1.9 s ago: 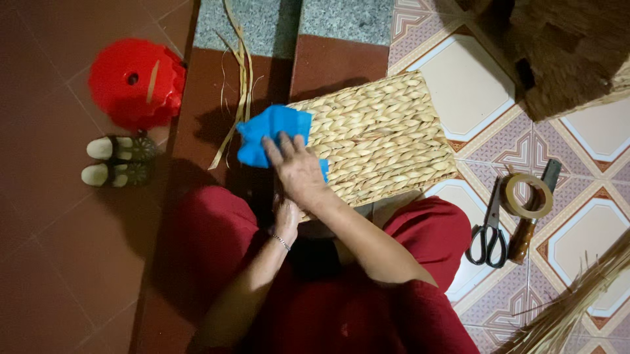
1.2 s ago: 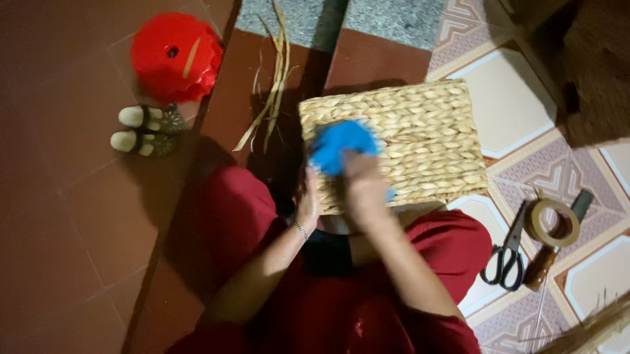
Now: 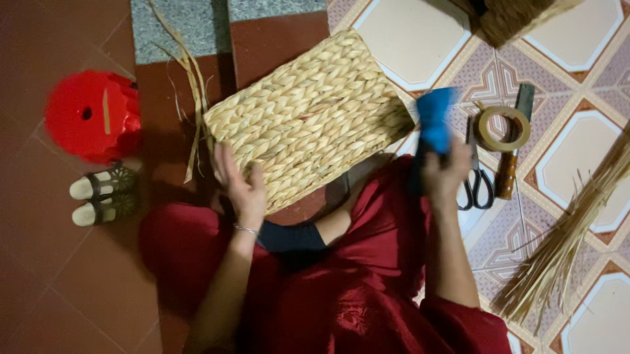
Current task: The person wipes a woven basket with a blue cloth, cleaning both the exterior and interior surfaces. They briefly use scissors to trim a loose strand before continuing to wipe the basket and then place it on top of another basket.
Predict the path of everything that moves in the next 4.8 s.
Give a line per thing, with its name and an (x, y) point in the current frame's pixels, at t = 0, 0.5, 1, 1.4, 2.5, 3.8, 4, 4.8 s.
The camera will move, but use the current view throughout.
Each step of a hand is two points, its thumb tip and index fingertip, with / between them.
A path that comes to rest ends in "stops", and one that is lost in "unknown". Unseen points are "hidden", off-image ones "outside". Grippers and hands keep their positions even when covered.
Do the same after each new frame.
woven rectangular basket: (307, 120) (350, 87) (386, 79) (377, 87) (374, 52) (363, 25) (373, 32) (362, 23)
blue cloth: (433, 128) (467, 139) (478, 140) (481, 136) (420, 111) (416, 92) stops
black-handled scissors: (474, 169) (474, 169) (474, 169) (474, 169) (474, 169) (466, 155) (462, 156) (467, 150)
left hand: (257, 160)/(231, 141) (394, 130)/(397, 100) (420, 110)/(422, 106) (415, 122)/(421, 111) (396, 71)/(417, 36) (387, 21)/(392, 13) (396, 22)/(399, 18) (388, 10)/(394, 6)
right hand: (432, 148)/(449, 125) (502, 134)/(483, 121) (517, 131)/(495, 124) (514, 129)/(506, 120) (439, 101)/(446, 87) (497, 121)/(501, 119) (500, 134)/(506, 133) (479, 133)/(500, 122)

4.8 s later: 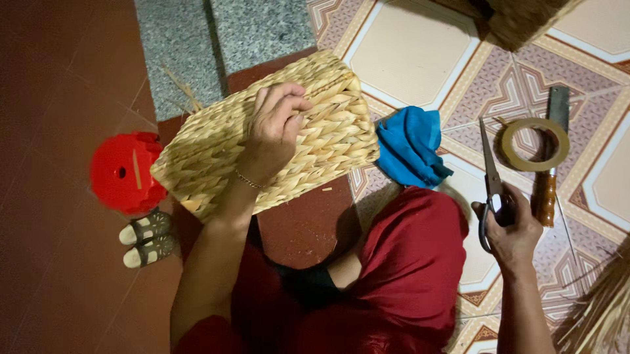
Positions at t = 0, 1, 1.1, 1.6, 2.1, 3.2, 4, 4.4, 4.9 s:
woven rectangular basket: (268, 136) (251, 115) (250, 115) (249, 111) (247, 114) (256, 113) (248, 122) (249, 153) (271, 203)
black-handled scissors: (493, 187) (353, 109) (355, 109) (358, 114) (360, 116) (363, 102) (446, 111) (514, 192) (508, 227)
left hand: (298, 113)/(305, 108) (268, 94)/(280, 78) (266, 92)/(280, 75) (264, 93)/(276, 72) (261, 96)/(274, 71) (293, 77)/(296, 63) (294, 87)/(286, 63) (310, 133)/(311, 123) (354, 224)/(353, 218)
right hand: (476, 205)/(503, 189) (386, 132)/(375, 107) (388, 133)/(379, 107) (379, 143)/(376, 108) (385, 144)/(379, 105) (381, 128)/(376, 94) (442, 127)/(455, 99) (487, 181)/(507, 165) (508, 209)/(525, 198)

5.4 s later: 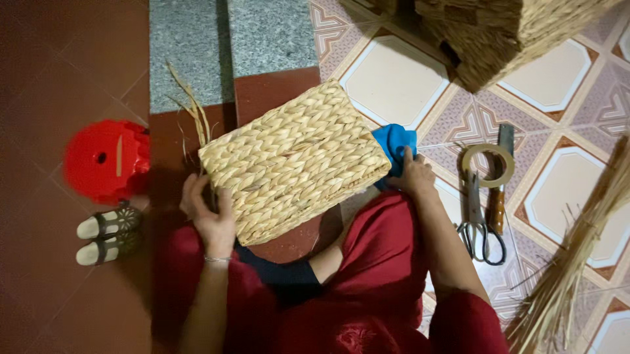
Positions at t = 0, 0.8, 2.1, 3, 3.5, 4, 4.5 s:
woven rectangular basket: (293, 162) (286, 160) (291, 154) (311, 174) (299, 156) (298, 139) (290, 165)
blue cloth: (396, 148) (400, 101) (263, 180) (268, 201) (419, 119) (432, 125) (427, 89)
left hand: (228, 189)/(206, 176) (218, 199)/(222, 191) (217, 203)/(241, 194) (233, 211)/(250, 200) (197, 179)/(221, 172) (237, 196)/(198, 174) (268, 233)/(210, 198)
right hand: (384, 181)/(408, 139) (387, 145)/(386, 126) (247, 208)/(229, 191) (291, 244)/(261, 231) (388, 118)/(395, 96) (403, 131)/(409, 109) (389, 140)/(409, 105)

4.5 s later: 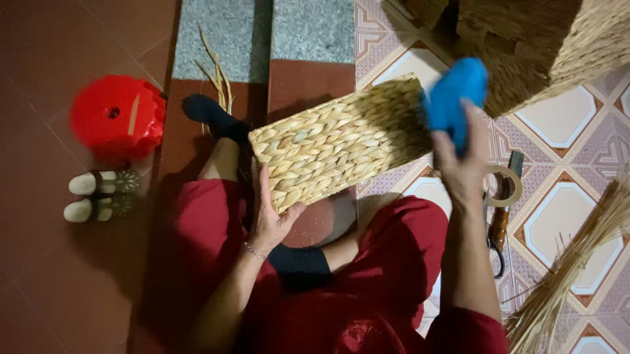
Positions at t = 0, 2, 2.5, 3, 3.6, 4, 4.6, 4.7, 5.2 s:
woven rectangular basket: (342, 143) (341, 135) (341, 141) (341, 142) (349, 130) (374, 121) (348, 139) (346, 138) (346, 133)
blue cloth: (456, 101) (259, 186) (407, 101) (386, 116) (453, 111) (395, 116) (383, 111) (430, 80) (316, 135)
left hand: (306, 203)/(261, 160) (298, 205)/(281, 177) (300, 198)/(257, 165) (291, 203)/(258, 171) (273, 190)/(270, 165) (281, 172)/(269, 155) (277, 117)/(288, 123) (277, 118)/(286, 127) (263, 108)/(266, 126)
right hand: (436, 135)/(462, 106) (281, 210)/(268, 189) (397, 129)/(399, 107) (393, 141)/(385, 125) (453, 125)/(458, 106) (400, 158)/(407, 129) (390, 143)/(386, 121) (413, 114)/(425, 88) (337, 164)/(327, 147)

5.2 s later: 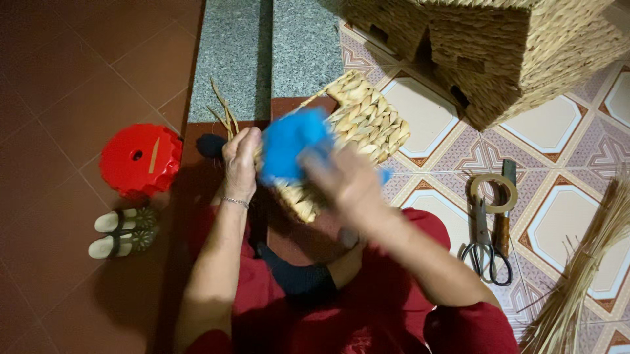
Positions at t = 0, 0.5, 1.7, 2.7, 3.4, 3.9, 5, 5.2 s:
woven rectangular basket: (333, 148) (325, 141) (303, 152) (312, 143) (300, 136) (314, 140) (347, 148) (346, 152)
blue cloth: (298, 146) (250, 199) (358, 86) (369, 86) (406, 114) (398, 145) (286, 182) (309, 152)
left hand: (255, 131)/(260, 146) (257, 139)/(265, 154) (237, 124)/(248, 134) (240, 120)/(254, 127) (246, 102)/(251, 94) (304, 81)/(297, 102) (268, 159)/(273, 168) (269, 164)/(275, 172)
right hand: (321, 171)/(308, 154) (287, 222)/(265, 199) (352, 124)/(350, 100) (367, 122)/(367, 99) (403, 126)/(410, 107) (398, 155)/(403, 135) (315, 210)/(298, 188) (337, 166)/(316, 155)

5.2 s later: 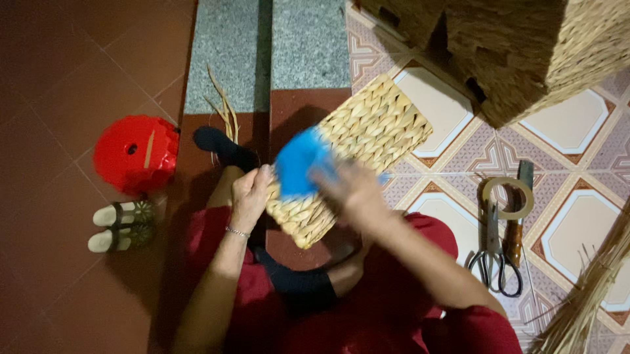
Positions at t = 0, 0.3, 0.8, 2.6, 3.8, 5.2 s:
woven rectangular basket: (346, 157) (343, 160) (336, 160) (338, 148) (329, 152) (327, 148)
blue cloth: (305, 162) (382, 99) (372, 99) (287, 168) (373, 89) (375, 99)
left hand: (264, 170)/(270, 177) (264, 163)/(271, 173) (260, 159)/(269, 168) (251, 154)/(265, 161) stops
right hand: (335, 177)/(312, 167) (371, 130)/(368, 109) (376, 132)/(374, 120) (306, 186)/(292, 175) (368, 112)/(367, 95) (382, 113)/(374, 97)

